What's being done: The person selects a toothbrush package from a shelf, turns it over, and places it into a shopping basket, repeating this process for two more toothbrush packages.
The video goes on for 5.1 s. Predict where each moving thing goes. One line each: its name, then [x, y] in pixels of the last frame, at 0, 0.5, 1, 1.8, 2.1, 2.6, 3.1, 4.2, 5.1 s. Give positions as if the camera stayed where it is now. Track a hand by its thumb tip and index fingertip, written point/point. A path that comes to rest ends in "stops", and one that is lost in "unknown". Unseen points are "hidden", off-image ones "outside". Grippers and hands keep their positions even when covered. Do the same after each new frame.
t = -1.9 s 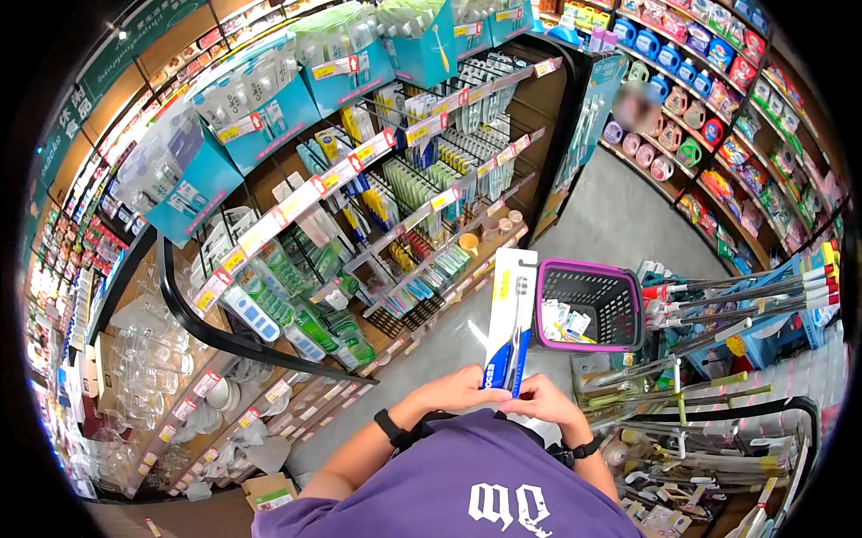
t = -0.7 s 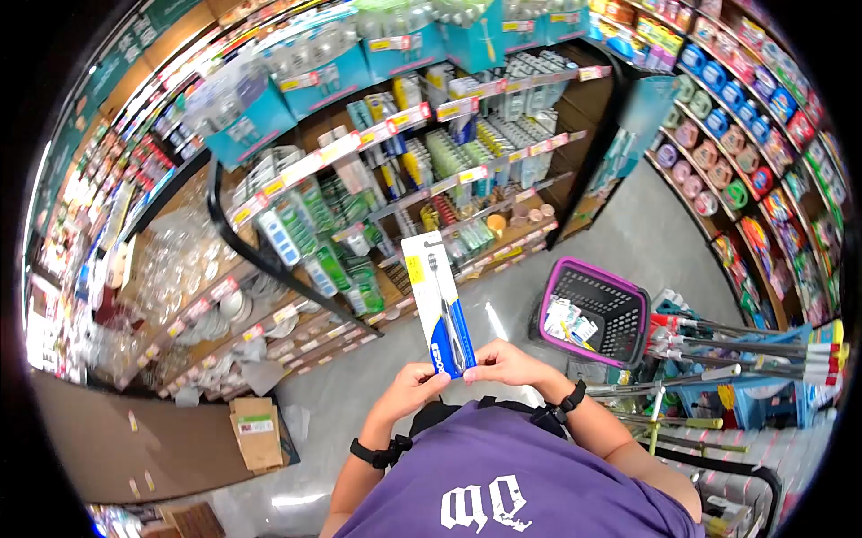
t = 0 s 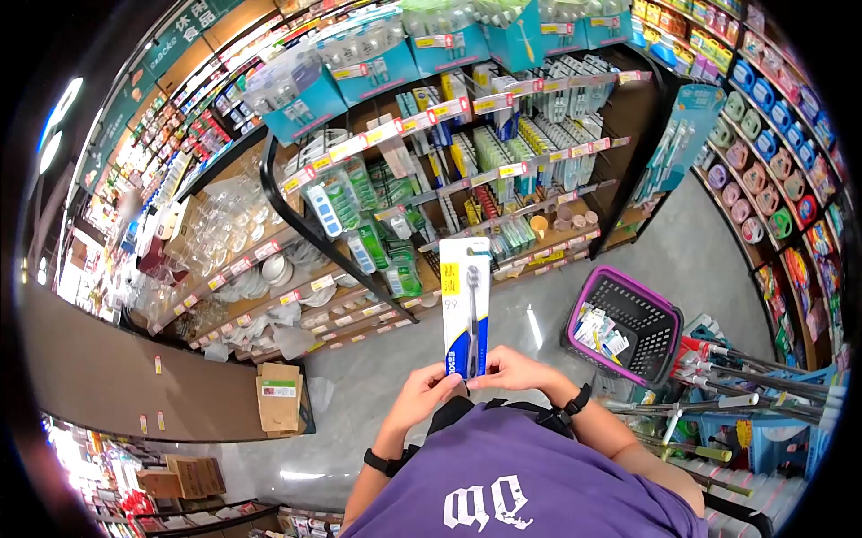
white and blue toothbrush package: [466, 309] [542, 321] [605, 272] [583, 337] [562, 397] [525, 393] [462, 360] [462, 340] [506, 386]
left hand: [458, 378]/[462, 383] [521, 374]/[520, 377] [573, 301]/[566, 300] [546, 384]/[545, 382] [532, 449]/[531, 451] [480, 438]/[480, 435] [423, 406]/[423, 410] [418, 389]/[414, 387] [464, 420]/[455, 424]
right hand: [469, 387]/[475, 387] [533, 382]/[530, 381] [578, 317]/[580, 319] [547, 396]/[543, 383] [525, 462]/[520, 450] [485, 447]/[492, 443] [435, 422]/[441, 421] [450, 421]/[447, 420] [493, 462]/[493, 456]

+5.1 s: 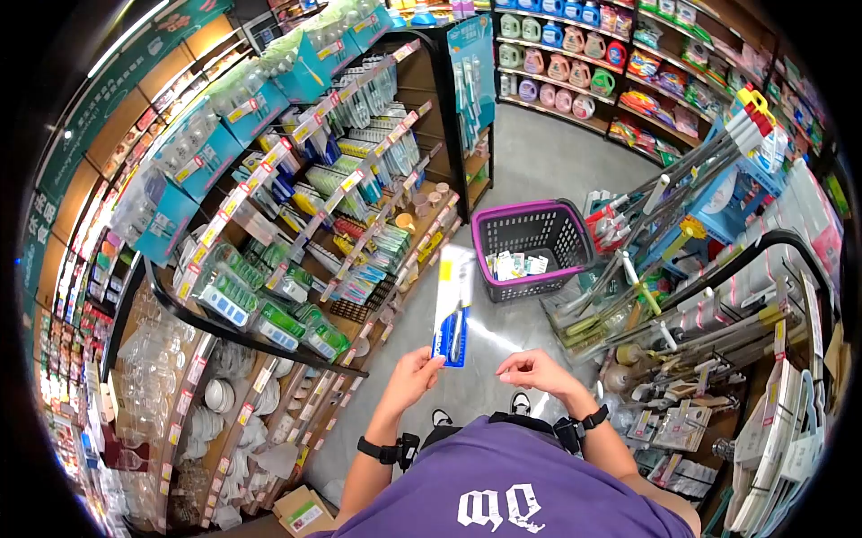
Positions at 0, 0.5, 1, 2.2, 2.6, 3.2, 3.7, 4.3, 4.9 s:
white and blue toothbrush package: [453, 307] [512, 315] [530, 330] [410, 341] [384, 333] [331, 319] [499, 286] [490, 275] [428, 360]
left hand: [445, 362]/[442, 374] [490, 380]/[488, 388] [518, 387]/[514, 400] [415, 404]/[420, 409] [407, 399]/[410, 404] [363, 386]/[365, 391] [447, 379]/[444, 375] [486, 354]/[483, 354] [451, 407]/[453, 380]
right hand: [503, 380]/[499, 377] [529, 384]/[518, 375] [555, 372]/[544, 369] [440, 383]/[436, 390] [418, 376]/[424, 387] [372, 372]/[375, 375] [504, 360]/[504, 373] [539, 332]/[540, 341] [504, 380]/[509, 383]

